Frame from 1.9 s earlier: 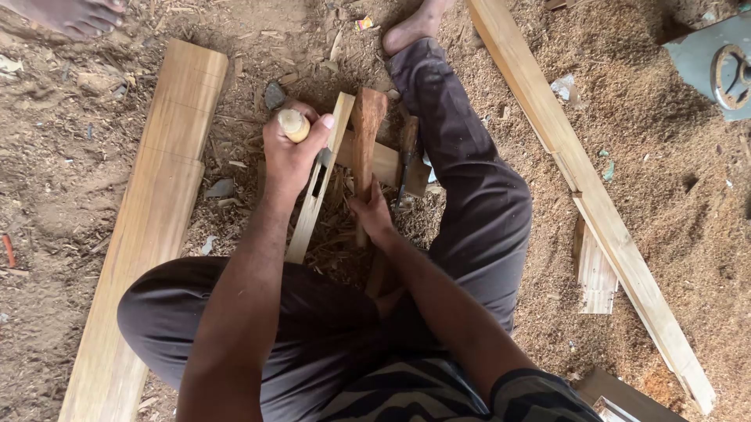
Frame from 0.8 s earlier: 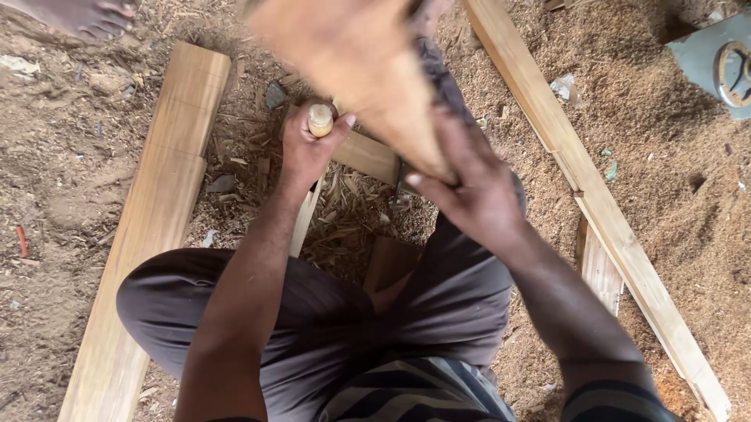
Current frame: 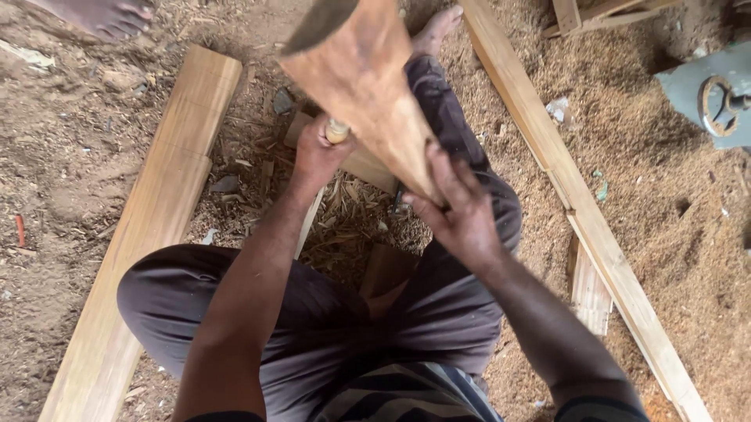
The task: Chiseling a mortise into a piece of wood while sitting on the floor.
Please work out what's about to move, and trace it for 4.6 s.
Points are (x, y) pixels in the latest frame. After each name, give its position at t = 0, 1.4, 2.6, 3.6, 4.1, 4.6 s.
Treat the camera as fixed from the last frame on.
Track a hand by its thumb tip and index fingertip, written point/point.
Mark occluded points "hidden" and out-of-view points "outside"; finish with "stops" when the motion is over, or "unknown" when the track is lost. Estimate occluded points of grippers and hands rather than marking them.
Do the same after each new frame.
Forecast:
wooden-handled chisel: (337, 131) (335, 130) hidden hidden (318, 139) (324, 129)
wooden mallet: (378, 105) (373, 246) stops
right hand: (406, 196)/(435, 144) (348, 105)/(347, 85) (265, 111)/(310, 131) (255, 116)/(305, 133) (273, 85)/(310, 121) (304, 71)/(309, 102)

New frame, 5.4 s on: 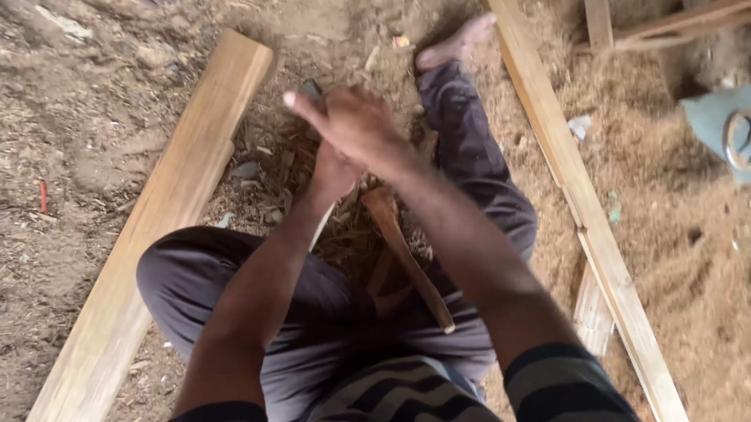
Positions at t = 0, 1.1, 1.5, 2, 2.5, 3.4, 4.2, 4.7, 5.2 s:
left hand: (372, 141)/(370, 132) (365, 143)/(357, 129) (345, 151)/(353, 137) (352, 152)/(359, 136) (356, 165)/(359, 156) (379, 154)/(372, 138) (378, 137)/(367, 134) (363, 137)/(376, 128) (379, 147)/(375, 123)
right hand: (293, 102)/(335, 132) (284, 123)/(335, 146) (291, 128)/(327, 137) (287, 129)/(324, 147) (288, 151)/(326, 161) (294, 128)/(333, 133) (419, 96)/(381, 101) (310, 109)/(348, 134) (328, 150)/(356, 165)

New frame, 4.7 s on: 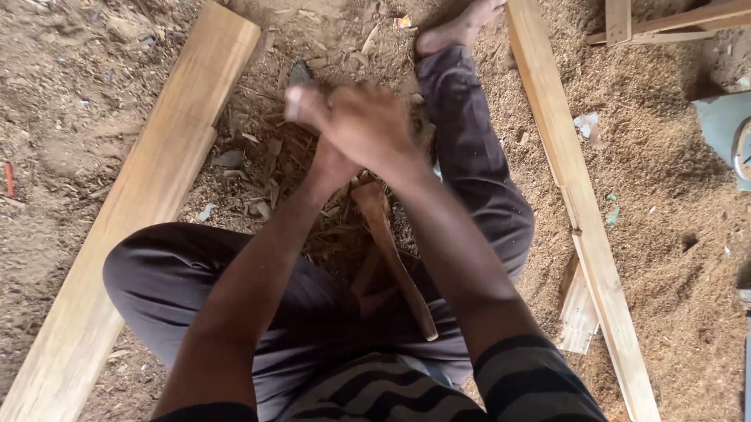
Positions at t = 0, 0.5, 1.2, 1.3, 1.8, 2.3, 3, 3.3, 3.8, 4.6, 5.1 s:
wooden-handled chisel: hidden hidden (351, 145) (352, 144) (357, 136) (363, 128) (362, 113) (361, 106) (360, 96) (423, 162) (421, 157)
left hand: (355, 130)/(369, 122) (371, 142)/(368, 116) (377, 153)/(373, 136) (380, 152)/(374, 135) (370, 139)/(371, 132) (388, 137)/(378, 131) (374, 131)/(377, 124) (373, 138)/(367, 130) (372, 115)/(361, 90) (441, 190)/(439, 165) (438, 188)/(431, 162)
right hand: (300, 100)/(339, 128) (318, 143)/(347, 159) (350, 114)/(332, 96) (278, 132)/(312, 131) (299, 130)/(320, 122) (381, 61)/(340, 70) (311, 119)/(324, 92) (291, 105)/(302, 97) (394, 115)/(376, 100) (351, 184)/(346, 181) (351, 189)/(347, 183)

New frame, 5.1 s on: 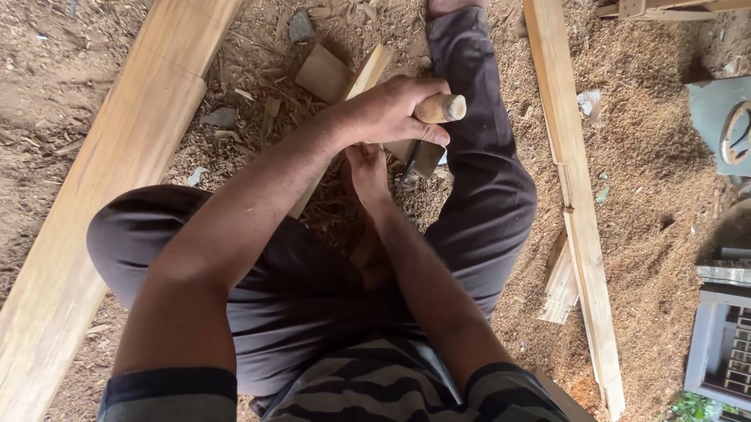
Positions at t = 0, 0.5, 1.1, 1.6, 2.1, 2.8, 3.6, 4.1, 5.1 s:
wooden-handled chisel: (432, 110) (429, 109) (415, 106) (399, 101) (383, 89) (358, 69) hidden hidden (341, 48)
left hand: (449, 146)/(442, 116) (447, 142)/(437, 115) (427, 128)/(429, 103) (412, 127)/(413, 103) (387, 123)/(397, 92) (394, 90)/(370, 79) (397, 100)/(397, 92) (383, 103)/(384, 93) (379, 74)/(359, 62)
right hand: (348, 144)/(343, 138) (347, 145)/(343, 140) (654, 58)/(654, 5) (394, 30)/(389, 55) (329, 47)/(370, 61) (532, 53)/(446, 33) (338, 24)/(354, 58) (308, 42)/(347, 81) (467, 52)/(415, 57)

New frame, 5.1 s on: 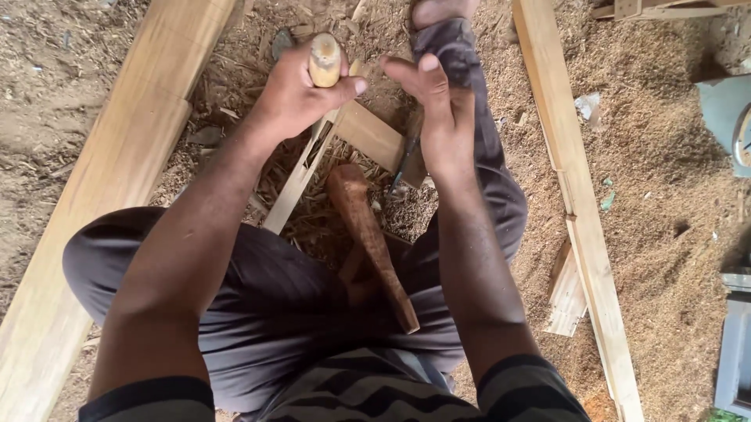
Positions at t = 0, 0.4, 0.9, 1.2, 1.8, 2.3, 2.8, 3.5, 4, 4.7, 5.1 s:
wooden-handled chisel: (325, 66) (350, 86) (373, 117) (347, 117) (354, 127) (336, 94) (388, 110) (374, 120) (379, 114) (381, 136) (368, 127)
left hand: (363, 88)/(344, 78) (379, 104)/(364, 93) (388, 137)/(385, 113) (383, 128)/(378, 94) (379, 135)/(379, 104) (368, 121)/(354, 103) (409, 132)/(403, 99) (388, 135)/(386, 113) (397, 133)/(393, 100) (390, 152)/(393, 129) (373, 152)/(377, 125)
right hand: (438, 64)/(393, 71) (446, 54)/(387, 58) (356, 40)/(348, 66) (312, 52)/(347, 93) (316, 60)/(349, 104) (385, 37)/(357, 41) (431, 47)/(390, 61) (343, 53)/(342, 84) (379, 66)/(363, 69) (393, 91)/(383, 83) (319, 82)/(347, 120)

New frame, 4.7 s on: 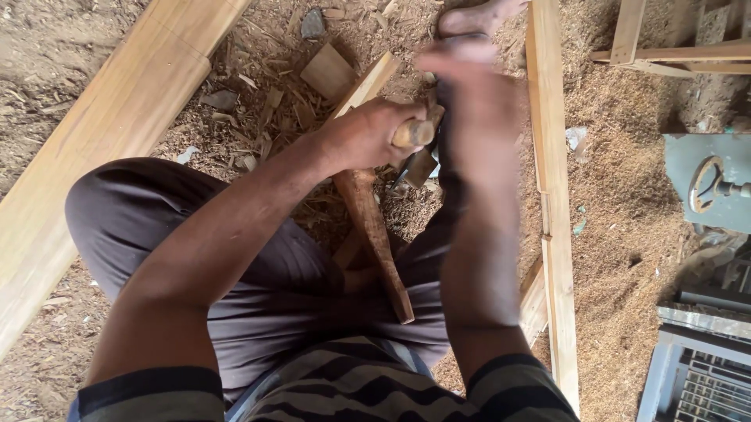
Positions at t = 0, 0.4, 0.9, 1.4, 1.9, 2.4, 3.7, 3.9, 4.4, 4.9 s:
wooden-handled chisel: (410, 135) (399, 124) (385, 109) (363, 107) (355, 94) (352, 99) hidden hidden (359, 75) hidden
left hand: (416, 152)/(422, 130) (395, 149)/(404, 123) (407, 131)/(399, 111) (383, 138)/(387, 116) (388, 115)/(370, 102) (384, 114)/(372, 97) (373, 142)/(371, 135) (375, 138)/(375, 128) (399, 90)/(376, 82) (399, 109)/(400, 103)
right hand: (446, 94)/(427, 83) (366, 70)/(379, 113) (471, 69)/(435, 55) (375, 55)/(375, 97) (480, 74)/(412, 64) (465, 84)/(397, 68) (327, 92)/(341, 122) (322, 109)/(334, 114) (507, 89)/(452, 64) (362, 38)/(367, 52)

